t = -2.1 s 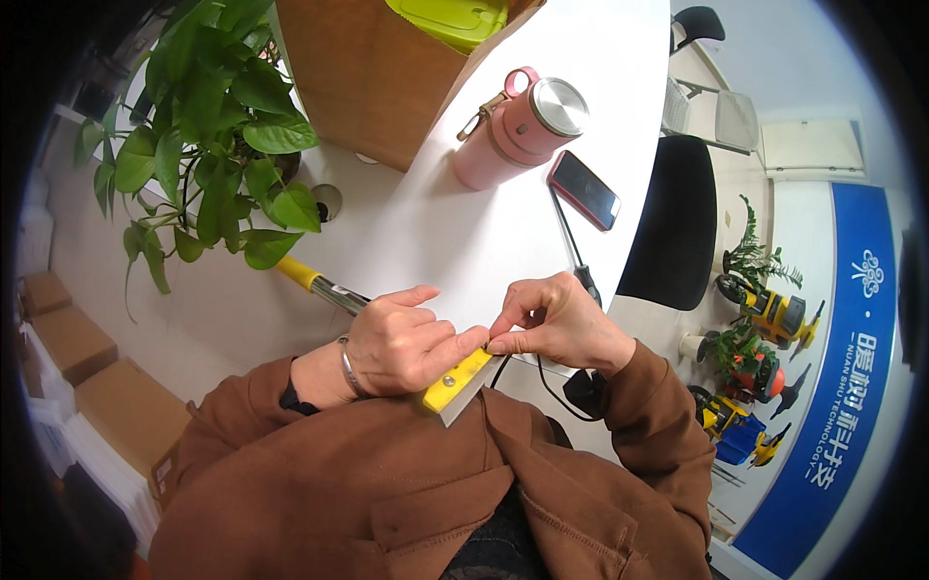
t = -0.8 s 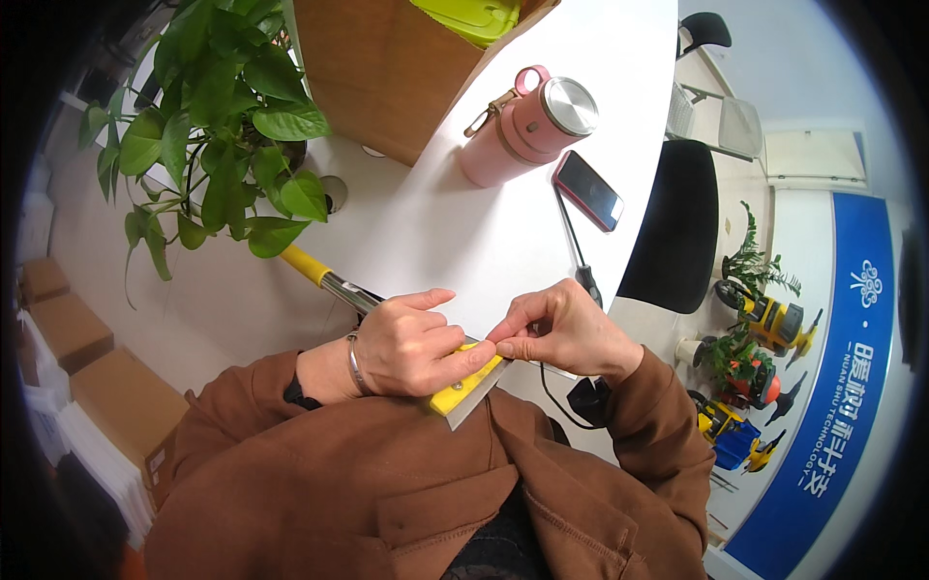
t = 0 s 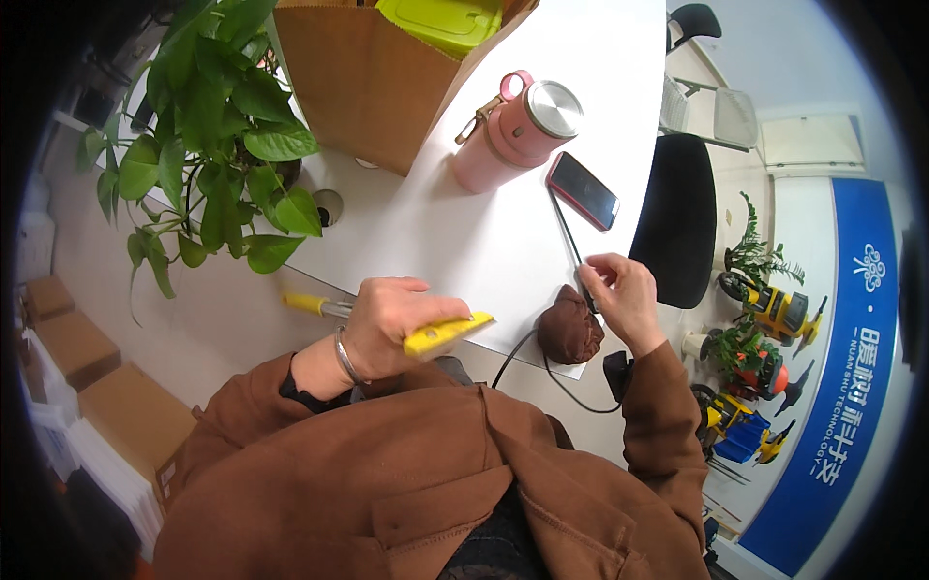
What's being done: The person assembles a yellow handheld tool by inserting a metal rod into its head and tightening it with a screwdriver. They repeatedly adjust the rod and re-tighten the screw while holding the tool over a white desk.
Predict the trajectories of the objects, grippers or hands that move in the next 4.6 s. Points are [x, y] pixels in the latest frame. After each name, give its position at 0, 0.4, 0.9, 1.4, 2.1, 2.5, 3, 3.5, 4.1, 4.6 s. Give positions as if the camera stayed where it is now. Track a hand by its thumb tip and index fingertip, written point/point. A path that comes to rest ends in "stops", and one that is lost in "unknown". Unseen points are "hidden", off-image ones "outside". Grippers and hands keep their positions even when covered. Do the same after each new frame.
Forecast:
yellow long-handled scraper: [443, 336] [430, 254] [448, 252] [447, 239] [452, 239] [451, 239] [452, 243] [476, 284] [468, 281] [464, 278]
long black screwdriver: [575, 252] [578, 258] [583, 256] [561, 360] [546, 351] [544, 348] [548, 346] [540, 354] stops
left hand: [454, 333]/[465, 310] [451, 269]/[448, 259] [469, 268]/[463, 266] [469, 251]/[463, 247] [475, 253]/[469, 245] [474, 251]/[469, 245] [470, 252]/[471, 240] [471, 283]/[488, 252] [463, 282]/[480, 249] [462, 279]/[476, 247]
right hand: [585, 270]/[591, 265] [586, 315]/[600, 300] [585, 294]/[596, 279] [543, 418]/[567, 392] [539, 402]/[559, 380] [540, 400]/[558, 378] [555, 393]/[551, 381] [548, 392]/[542, 385] [555, 385]/[542, 391] [549, 387]/[540, 381]

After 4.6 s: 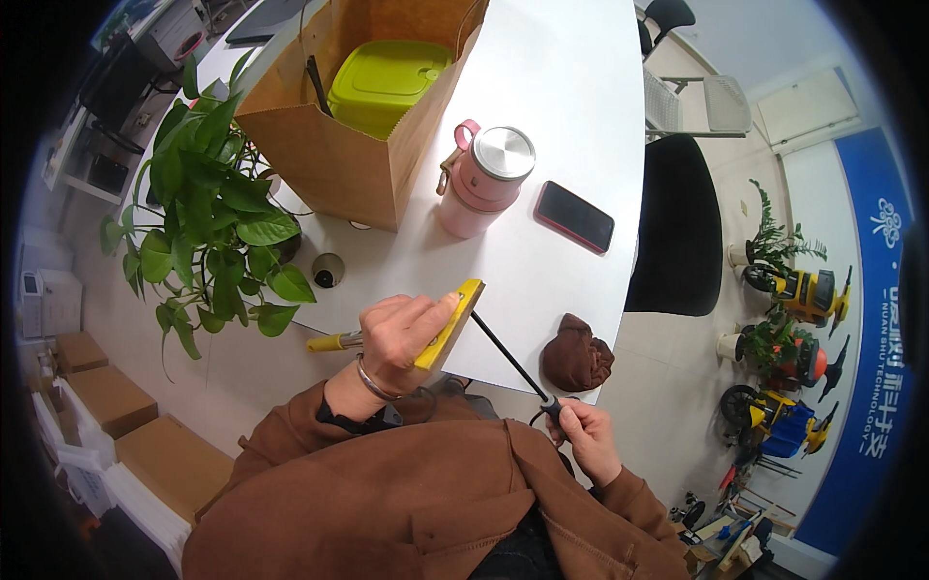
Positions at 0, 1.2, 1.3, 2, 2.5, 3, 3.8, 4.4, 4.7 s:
yellow long-handled scraper: [449, 325] [432, 310] [433, 309] [443, 325] [450, 332] [457, 340] [443, 356] [419, 313] [417, 310]
left hand: [448, 325]/[454, 295] [454, 305]/[450, 293] [455, 305]/[451, 293] [451, 319]/[455, 297] [453, 331]/[457, 301] [456, 337]/[461, 304] [444, 350]/[454, 307] [445, 308]/[444, 286] [440, 301]/[439, 287]
right hand: [555, 417]/[547, 412] [556, 430]/[557, 423] [563, 430]/[555, 432] [550, 420]/[551, 415] [554, 426]/[548, 424] [556, 424]/[550, 425] [548, 419]/[541, 414] [548, 425]/[536, 424] [555, 418]/[547, 431]

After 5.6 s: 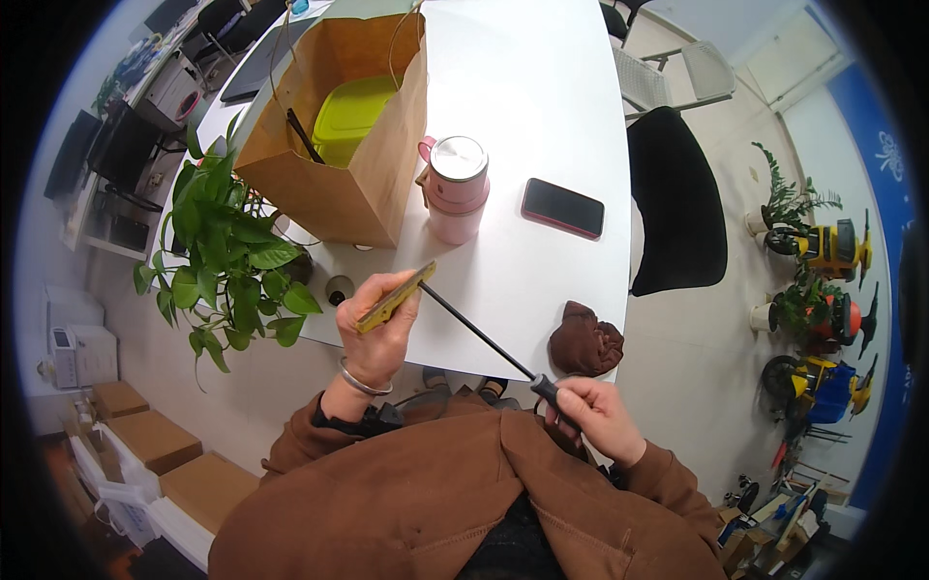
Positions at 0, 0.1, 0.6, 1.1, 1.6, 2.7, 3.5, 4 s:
yellow long-handled scraper: [393, 300] [393, 301] [391, 297] [389, 297] [397, 303] [403, 309] [403, 313] [425, 323]
left hand: [417, 288]/[412, 278] [418, 290]/[412, 278] [417, 287]/[412, 277] [412, 288]/[409, 276] [421, 296]/[415, 281] [422, 303]/[418, 293] [422, 304]/[418, 293] [426, 314]/[417, 291]
right hand: [552, 402]/[550, 393] [551, 398]/[561, 375] [555, 398]/[566, 393] [560, 399]/[559, 398] [563, 395]/[549, 415] [537, 412]/[544, 398] stops

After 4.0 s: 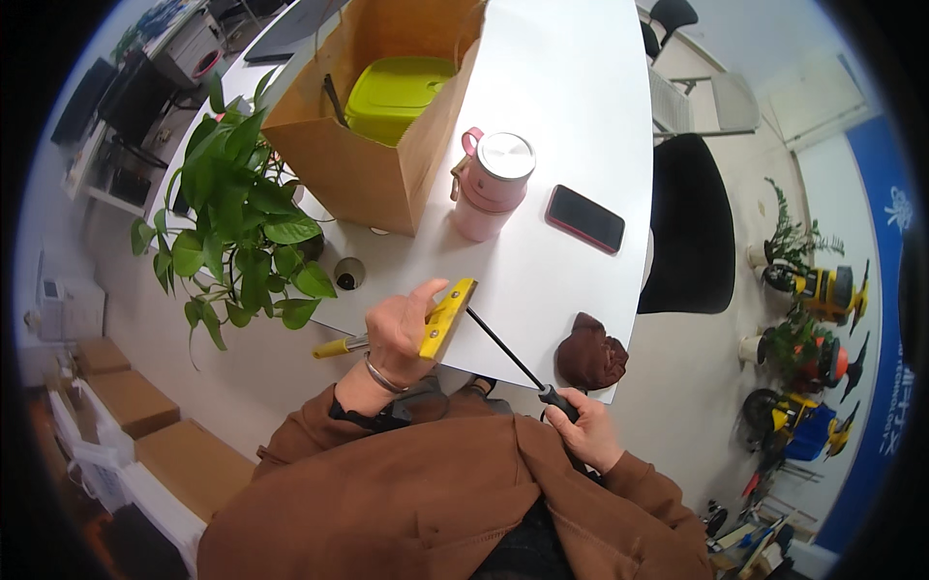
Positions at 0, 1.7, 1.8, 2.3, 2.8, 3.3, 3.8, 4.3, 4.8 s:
yellow long-handled scraper: [443, 319] [429, 292] [429, 292] [427, 289] [433, 295] [437, 297] [449, 294] stops
left hand: [443, 309]/[439, 285] [447, 303]/[446, 300] [448, 303]/[447, 299] [441, 296]/[446, 297] [451, 306]/[453, 305] [449, 303]/[449, 304] [458, 308]/[460, 309] [450, 302]/[447, 291] [452, 301]/[457, 289]
right hand: [547, 409]/[547, 399] [556, 423]/[564, 400] [556, 422]/[564, 399] [557, 425]/[565, 407] [550, 422]/[560, 405] [562, 412]/[546, 420] [545, 420]/[549, 400] [565, 413]/[546, 423] [561, 413]/[561, 395]

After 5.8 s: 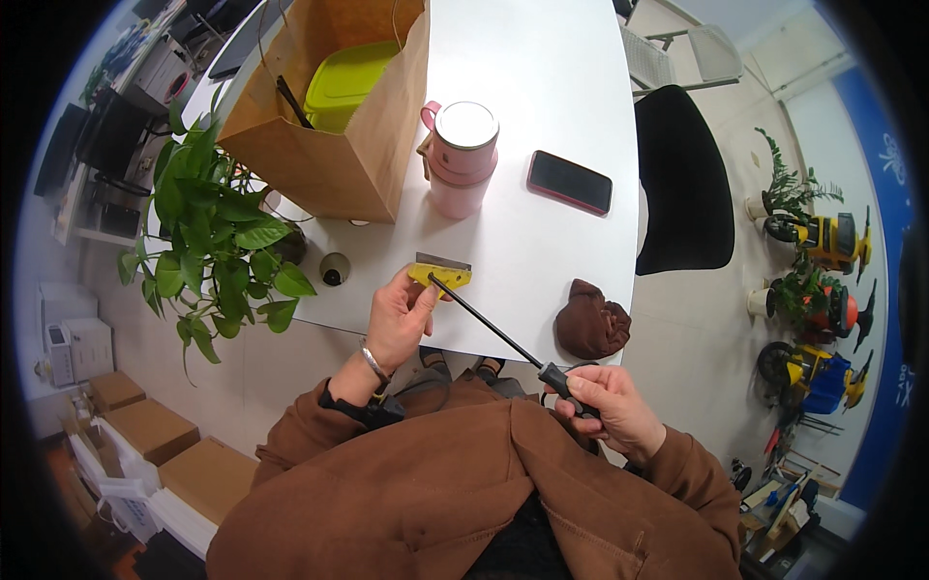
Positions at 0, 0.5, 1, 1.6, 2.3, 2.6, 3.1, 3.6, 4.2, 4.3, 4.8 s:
long black screwdriver: [523, 352] [521, 349] [525, 340] stops
right hand: [570, 381]/[550, 393] [560, 391]/[564, 366] [566, 377]/[572, 365] [566, 373]/[570, 366] [565, 376]/[571, 362] [565, 378]/[574, 360] [568, 374]/[577, 353] stops

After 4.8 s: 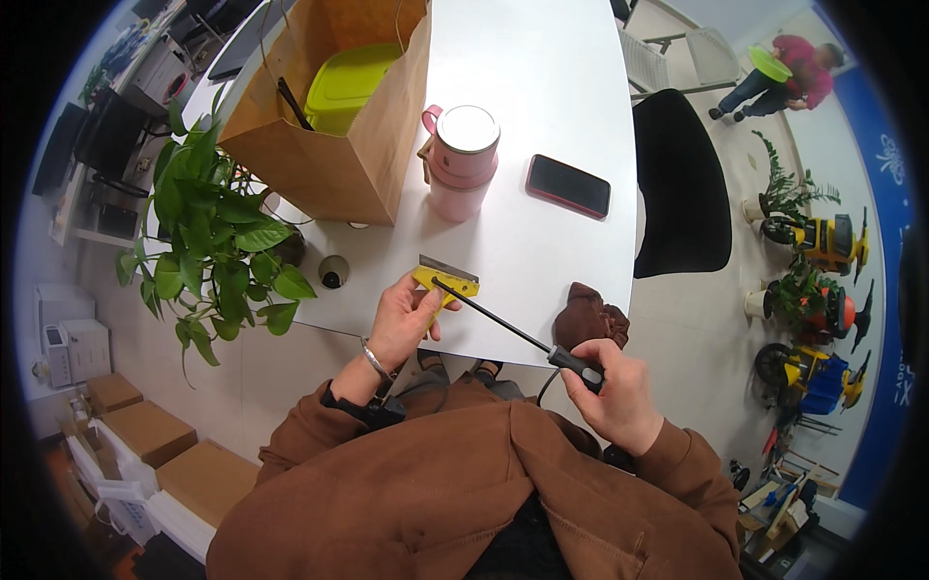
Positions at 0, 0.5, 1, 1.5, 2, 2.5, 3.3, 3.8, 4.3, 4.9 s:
long black screwdriver: [528, 338] [535, 325] [517, 341] [518, 343] [529, 328] [506, 317] [519, 326] [511, 334] stops
left hand: [440, 288]/[448, 278] [431, 280]/[430, 270] stops
right hand: [567, 372]/[579, 355] [556, 372]/[567, 363] [548, 377]/[553, 370] [545, 382]/[550, 383] [554, 370]/[567, 363] [525, 352]/[540, 354] [540, 362]/[549, 359] [539, 370]/[536, 368] [546, 362]/[548, 354] [549, 360]/[553, 351]

